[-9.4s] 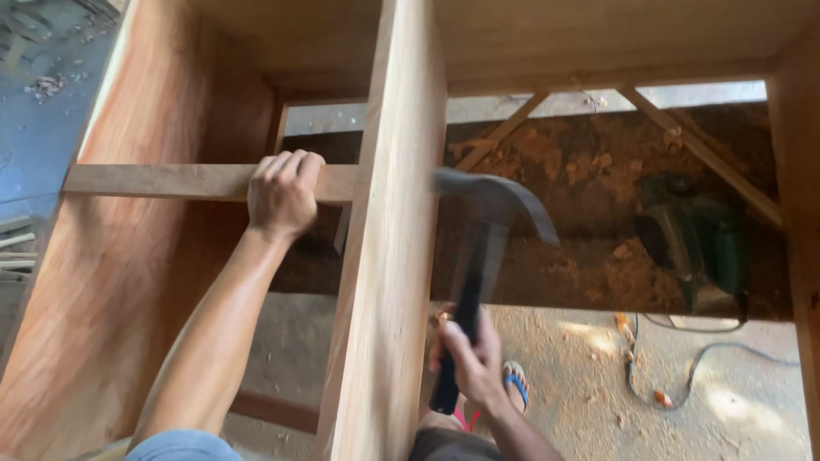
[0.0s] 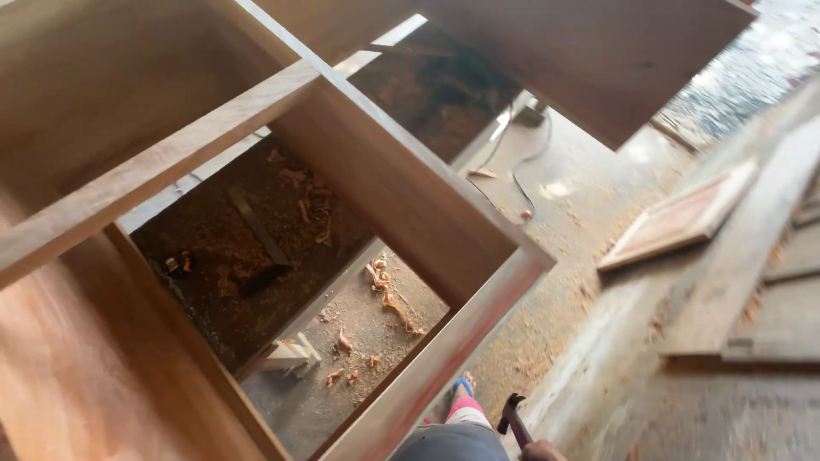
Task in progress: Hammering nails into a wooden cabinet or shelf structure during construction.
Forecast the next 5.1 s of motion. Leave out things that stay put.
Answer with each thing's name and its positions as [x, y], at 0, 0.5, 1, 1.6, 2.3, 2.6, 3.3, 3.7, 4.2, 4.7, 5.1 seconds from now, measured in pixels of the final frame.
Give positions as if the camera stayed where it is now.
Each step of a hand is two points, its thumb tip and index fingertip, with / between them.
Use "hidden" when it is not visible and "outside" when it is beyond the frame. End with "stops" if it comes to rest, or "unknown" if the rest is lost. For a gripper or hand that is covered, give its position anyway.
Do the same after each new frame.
black claw hammer: [519, 432] [537, 215] [450, 129] [419, 48] [406, 71] [403, 73] [438, 52] [431, 64] [449, 50] [459, 50] [444, 50]
thin metal nail: hidden outside [362, 2] outside outside stops
right hand: [518, 459]/[527, 456] [536, 264]/[544, 265] [482, 177]/[474, 177] [447, 97]/[430, 103] [437, 116]/[430, 122] [436, 116]/[424, 122] [448, 111]/[438, 116] [449, 116]/[436, 122] [450, 111]/[442, 116] [451, 113]/[441, 120] [449, 107]/[440, 114]

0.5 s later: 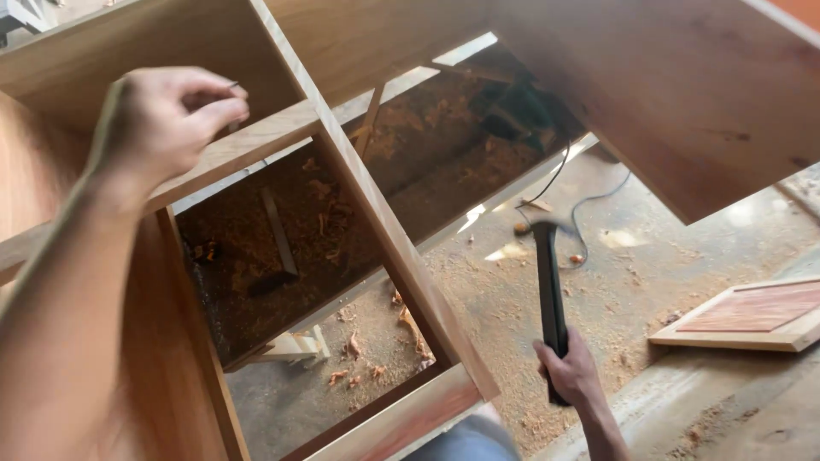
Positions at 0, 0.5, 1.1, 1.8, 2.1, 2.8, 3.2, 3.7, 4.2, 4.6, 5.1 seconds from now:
black claw hammer: [550, 291] [465, 190] [445, 104] [430, 123] [426, 126] [471, 105] [461, 116] [485, 103] [496, 104] [479, 103] [499, 93]
thin metal nail: [233, 86] [378, 66] [380, 49] [369, 56] stops
left hand: [237, 105]/[236, 99] [346, 93]/[343, 87] [347, 89]/[342, 86] [327, 77]/[324, 80] [303, 108]/[278, 146] [298, 101]/[280, 145] [317, 105]/[288, 115] [265, 135]/[276, 126] stops
right hand: [535, 344]/[545, 347] [483, 250]/[478, 245] [459, 163]/[446, 162] [449, 178]/[443, 181] [447, 178]/[438, 179] [464, 173]/[455, 174] [463, 179]/[453, 179] [467, 173]/[461, 174] [468, 174]/[459, 177] [467, 168]/[459, 171] [474, 161]/[465, 168]

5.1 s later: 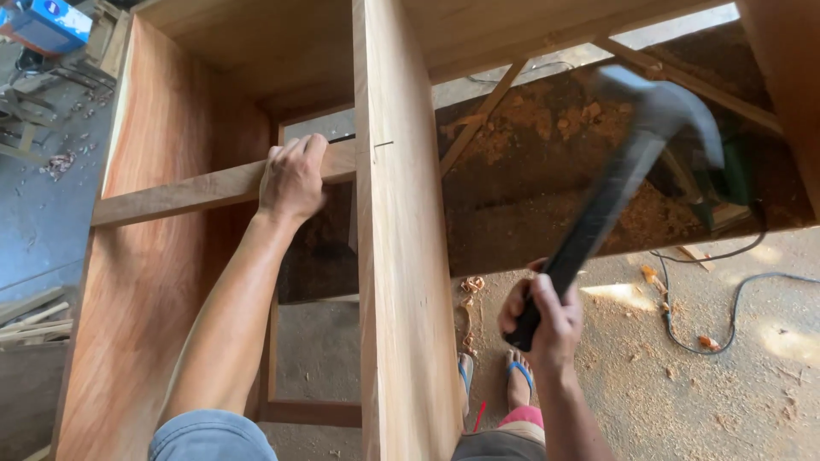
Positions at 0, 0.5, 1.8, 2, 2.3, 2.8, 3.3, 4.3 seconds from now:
black claw hammer: [609, 199] [630, 203] [565, 210] [561, 209] [582, 207] [536, 214] [507, 219] [493, 213]
right hand: [521, 284]/[513, 279] [517, 286]/[513, 277] [515, 289]/[511, 287] [493, 292]/[487, 297] [524, 288]/[518, 284] [492, 296]/[487, 293] [489, 303]/[489, 298] [471, 297]/[470, 294]

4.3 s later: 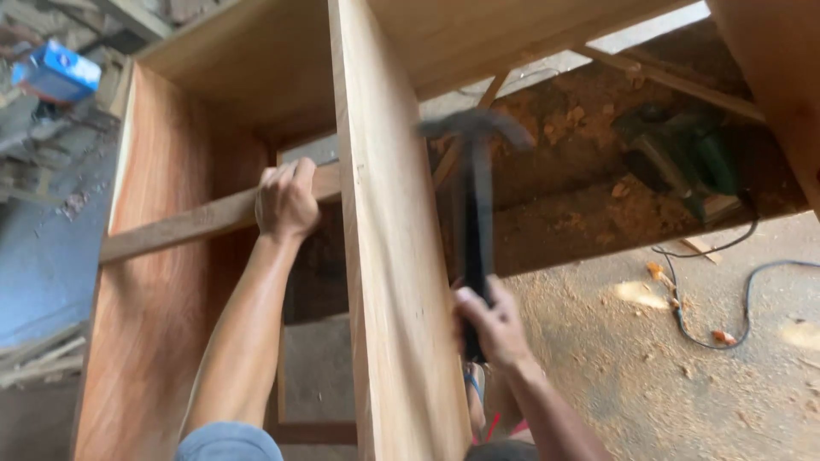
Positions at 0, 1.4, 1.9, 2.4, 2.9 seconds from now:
black claw hammer: [475, 215] [419, 237] stops
right hand: [458, 298]/[459, 295] [431, 315]/[437, 313] [432, 313]/[439, 319] [438, 309]/[443, 311] [441, 303]/[447, 311]

